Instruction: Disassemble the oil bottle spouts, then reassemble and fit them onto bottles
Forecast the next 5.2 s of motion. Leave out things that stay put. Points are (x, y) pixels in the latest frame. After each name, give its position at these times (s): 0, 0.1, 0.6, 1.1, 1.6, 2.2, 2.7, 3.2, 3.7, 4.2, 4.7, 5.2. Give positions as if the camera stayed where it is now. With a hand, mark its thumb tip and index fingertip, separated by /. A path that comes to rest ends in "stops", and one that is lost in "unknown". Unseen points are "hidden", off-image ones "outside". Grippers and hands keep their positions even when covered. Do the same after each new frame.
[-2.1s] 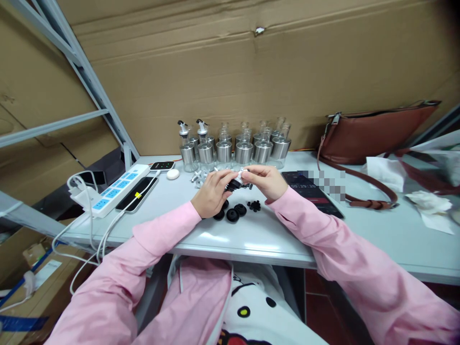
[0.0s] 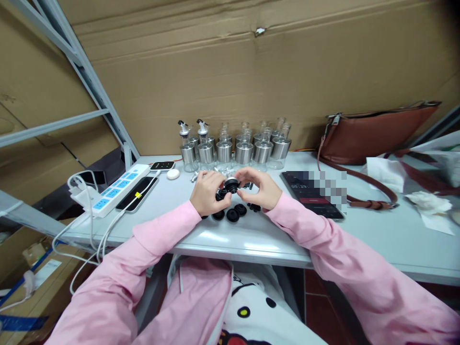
left hand: (229, 194)/(225, 190) (229, 194)/(225, 190) (228, 196)/(224, 192) (228, 195)/(223, 193) (229, 196)/(222, 195) (228, 195)/(223, 195) (227, 193)/(226, 190) (228, 191)/(232, 182) (234, 192)/(237, 180) (229, 191)/(235, 183) stops
right hand: (238, 192)/(235, 180) (238, 193)/(235, 180) (238, 196)/(235, 183) (238, 195)/(236, 184) (238, 196)/(237, 186) (238, 196)/(240, 187) (235, 196)/(240, 185) (233, 192)/(238, 186) (239, 187)/(234, 183) (242, 186)/(247, 188) (246, 175)/(248, 177) (242, 178)/(246, 181)

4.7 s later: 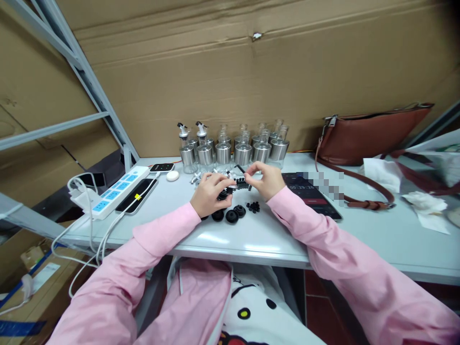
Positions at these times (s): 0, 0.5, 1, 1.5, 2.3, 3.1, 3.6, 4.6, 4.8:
small black spout lever: (241, 170) (235, 174) (235, 173) (234, 173) (233, 168) (231, 171) (238, 170) (234, 169) (230, 169)
right hand: (245, 176)/(247, 178) (240, 179)/(244, 182) (240, 180)/(244, 182) (240, 180)/(243, 182) (232, 188)/(233, 170) (232, 185)/(238, 183) (238, 175)/(241, 171) (237, 182)/(236, 173) (232, 191)/(233, 172)

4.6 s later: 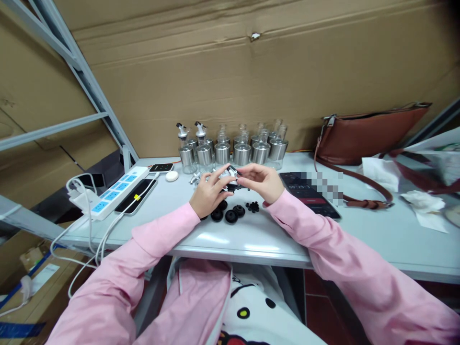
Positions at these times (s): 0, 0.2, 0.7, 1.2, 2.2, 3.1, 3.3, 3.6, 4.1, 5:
silver and black pour spout: (231, 180) (229, 180) (229, 182) (229, 184) (224, 186) (219, 192) (219, 188) (221, 185) (223, 186) (227, 189)
small black spout lever: (233, 169) (230, 169) (231, 171) (243, 174) (258, 178) (236, 170) (236, 172) (230, 178) (234, 179) (234, 183)
left hand: (233, 194)/(234, 180) (232, 192)/(232, 178) (232, 194)/(232, 180) (232, 192)/(233, 180) (224, 193)/(230, 182) (223, 195)/(223, 185) (224, 191)/(222, 181) (226, 187)/(226, 182) (228, 187)/(228, 183) (229, 191)/(232, 187)
right hand: (236, 182)/(236, 173) (232, 191)/(232, 172) (234, 189)/(235, 174) (232, 189)/(239, 189) (267, 178)/(259, 175) (237, 179)/(242, 177) (238, 179)/(242, 176) (238, 182)/(234, 181) (236, 184)/(235, 178) (235, 185)/(233, 181)

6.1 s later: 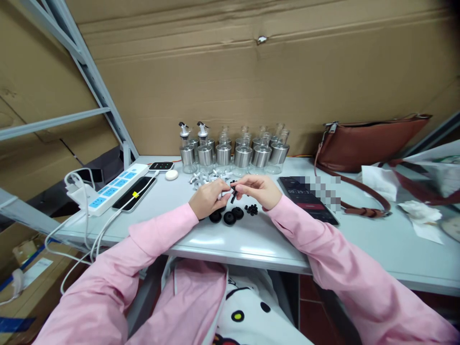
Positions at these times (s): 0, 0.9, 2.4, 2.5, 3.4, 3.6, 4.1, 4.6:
silver and black pour spout: (226, 194) (230, 200) (227, 199) (227, 198) (229, 187) (228, 187) (229, 187) (248, 167)
small black spout lever: (234, 188) (235, 198) (234, 196) (234, 196) (234, 178) (235, 180) (235, 180) (252, 160)
left hand: (229, 195)/(229, 193) (228, 196)/(228, 199) (234, 206)/(227, 194) (235, 205)/(227, 193) (232, 196)/(234, 175) (234, 196)/(231, 178) (235, 199)/(231, 179) (221, 144)/(220, 128)
right hand: (235, 190)/(233, 187) (236, 197)/(236, 196) (233, 194)/(234, 191) (234, 192)/(233, 189) (240, 179)/(242, 180) (236, 189)/(238, 181) (236, 186)/(236, 179) (257, 161)/(258, 163)

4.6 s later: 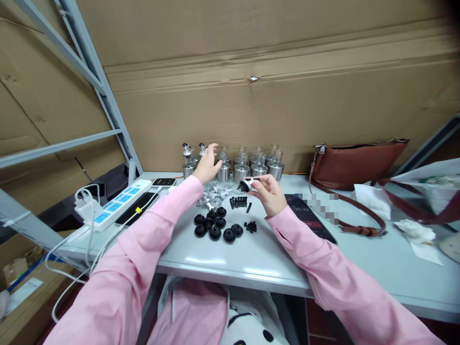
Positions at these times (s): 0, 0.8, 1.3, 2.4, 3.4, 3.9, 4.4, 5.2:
silver and black pour spout: (246, 185) (248, 184) (249, 183) (260, 181) (238, 179) (238, 183) (240, 185) (242, 185)
small black spout lever: (249, 178) (254, 179) (255, 177) (263, 173) (244, 167) (244, 171) stops
glass oil bottle with steel sleeve: (224, 172) (226, 173) (225, 172) (231, 207) (235, 227) (235, 229) (236, 230) (240, 230)
left hand: (221, 163)/(220, 149) (229, 164)/(231, 157) (230, 172)/(229, 153) (236, 198)/(235, 179) (245, 224)/(248, 214) (245, 227)/(248, 217) (246, 230)/(249, 219) (250, 227)/(253, 217)
right hand: (253, 180)/(255, 181) (255, 178)/(257, 179) (256, 177)/(259, 178) (267, 173)/(266, 171) (243, 167)/(244, 163) (241, 174)/(240, 169) (243, 176)/(241, 172) (254, 174)/(247, 164)

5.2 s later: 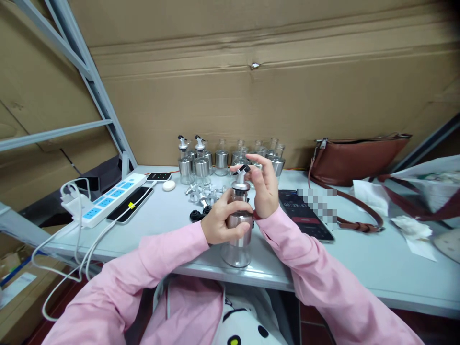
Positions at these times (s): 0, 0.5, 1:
silver and black pour spout: (241, 180) (228, 143) (222, 132)
small black spout lever: (244, 169) (228, 127) (222, 122)
glass oil bottle with steel sleeve: (238, 228) (236, 188) (223, 162)
left hand: (249, 225)/(251, 214) (250, 190)/(251, 177) (231, 157)/(233, 149)
right hand: (255, 169)/(246, 158) (282, 155)/(273, 154) (271, 158)/(264, 157)

